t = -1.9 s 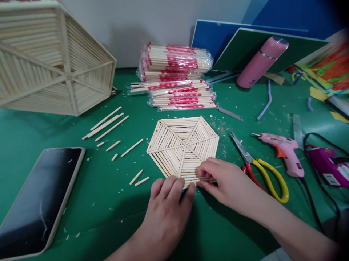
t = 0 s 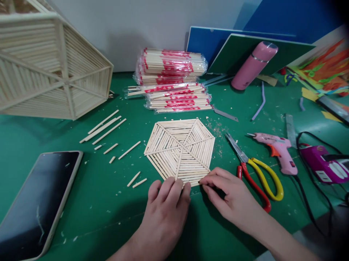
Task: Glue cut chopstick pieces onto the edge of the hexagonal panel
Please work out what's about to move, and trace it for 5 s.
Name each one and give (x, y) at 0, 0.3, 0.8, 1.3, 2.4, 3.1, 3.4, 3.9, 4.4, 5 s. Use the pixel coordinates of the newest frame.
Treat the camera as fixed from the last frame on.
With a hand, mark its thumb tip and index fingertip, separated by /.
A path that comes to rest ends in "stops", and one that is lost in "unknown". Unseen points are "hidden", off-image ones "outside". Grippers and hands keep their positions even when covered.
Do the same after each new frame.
right hand: (208, 187)/(200, 189) (204, 195)/(196, 189) (200, 186)/(194, 184) (198, 185)/(196, 188) (199, 183)/(195, 185) (199, 183)/(198, 188) (199, 181)/(199, 186) (199, 181)/(203, 185) (202, 180)/(204, 186) (202, 194)/(190, 184)

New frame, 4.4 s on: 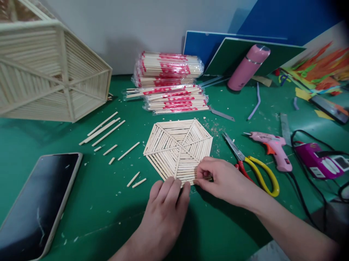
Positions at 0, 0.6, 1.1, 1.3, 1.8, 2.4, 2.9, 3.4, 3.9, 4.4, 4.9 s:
left hand: (183, 200)/(190, 186) (183, 198)/(192, 185) (185, 198)/(190, 187) (185, 198)/(189, 190) (186, 196)/(187, 188) (191, 196)/(191, 184) (171, 197)/(174, 188) (184, 191)/(188, 187) (182, 191)/(188, 185) (183, 190)/(189, 184) (184, 192)/(190, 185)
right hand: (201, 179)/(203, 184) (200, 192)/(189, 183) (205, 191)/(192, 181) (205, 192)/(193, 181) (196, 194)/(184, 183) (219, 178)/(213, 169) (222, 178)/(218, 170) (199, 190)/(190, 188) (196, 187)/(189, 188) (219, 170)/(211, 158) (205, 146)/(205, 130)

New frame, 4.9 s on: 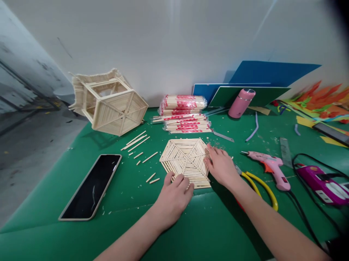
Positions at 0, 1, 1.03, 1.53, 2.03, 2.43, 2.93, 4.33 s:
hexagonal chopstick panel: (187, 161) (199, 169) (199, 170) (193, 183) (190, 184) (190, 184) (190, 184) (187, 173)
left hand: (187, 191)/(193, 186) (185, 201)/(188, 192) (186, 204)/(189, 194) (168, 218)/(176, 210) (149, 175)/(151, 176) (150, 178)/(152, 175) (174, 228)/(175, 210) (164, 207)/(167, 189)
right hand: (206, 158)/(207, 146) (224, 167)/(224, 155) (224, 169)/(225, 156) (229, 210)/(223, 190) (200, 187)/(195, 181) (186, 175)/(184, 178) (238, 210)/(230, 195) (208, 204)/(209, 179)

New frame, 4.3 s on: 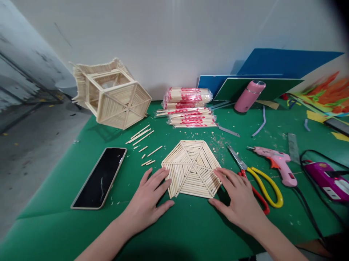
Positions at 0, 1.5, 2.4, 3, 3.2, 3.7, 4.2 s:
left hand: (169, 199)/(172, 182) (212, 224)/(215, 190) (206, 216)/(209, 185) (155, 149)/(154, 152) (151, 144)/(150, 148) (170, 128)/(169, 123) unknown
right hand: (213, 198)/(214, 173) (238, 189)/(239, 173) (223, 168)/(220, 164) (216, 164)/(213, 158) (216, 164)/(213, 158) (218, 161)/(215, 155) (217, 160)/(214, 154)

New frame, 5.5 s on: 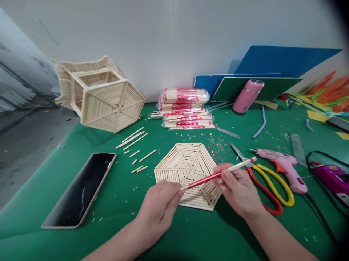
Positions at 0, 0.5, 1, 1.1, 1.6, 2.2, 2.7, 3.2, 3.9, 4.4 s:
clear and red chopstick wrapper: (210, 178) (213, 189) (194, 175) (195, 176) (141, 137) (142, 147) stops
full-length wooden chopstick: (214, 175) (229, 183) (211, 172) (217, 171) (232, 145) (209, 179) (154, 145) (150, 149) stops
full-length wooden chopstick: (214, 178) (229, 185) (211, 174) (217, 174) (231, 147) (214, 183) (224, 162) (220, 191) (202, 211) (203, 210)
left hand: (181, 192)/(184, 200) (197, 201)/(205, 199) (179, 180)/(183, 186) (173, 178)/(175, 187) (130, 146)/(130, 151) (183, 189)/(184, 203) (144, 152)/(145, 156) (170, 206)/(176, 199) (171, 214)/(173, 204) (167, 213)/(173, 212)
right hand: (221, 171)/(216, 172) (200, 199)/(195, 193) (243, 151)/(237, 168) (252, 148)/(247, 166) (267, 146)/(256, 152) (227, 171)/(221, 172) (248, 150)/(238, 151) (239, 174)/(229, 175) (222, 213)/(213, 207) (221, 214)/(214, 208)

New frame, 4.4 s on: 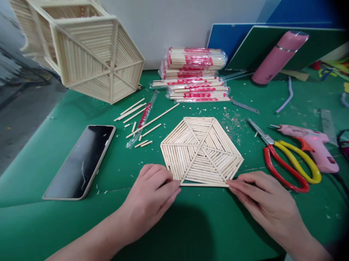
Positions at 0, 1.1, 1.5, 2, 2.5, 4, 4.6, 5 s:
full-length wooden chopstick: (216, 186) (214, 188) (214, 188) (213, 188) (213, 186) (215, 186) (226, 186) (224, 186)
left hand: (176, 188)/(182, 187) (174, 188)/(180, 188) (171, 189)/(180, 188) (171, 188)/(181, 186) (171, 186)/(179, 191) (170, 185)/(179, 190) (219, 208)/(227, 185) (219, 209)/(227, 185)
right hand: (236, 190)/(228, 184) (233, 192)/(228, 188) (232, 192)/(229, 191) (232, 191)/(228, 191) (232, 191)/(228, 190) stops

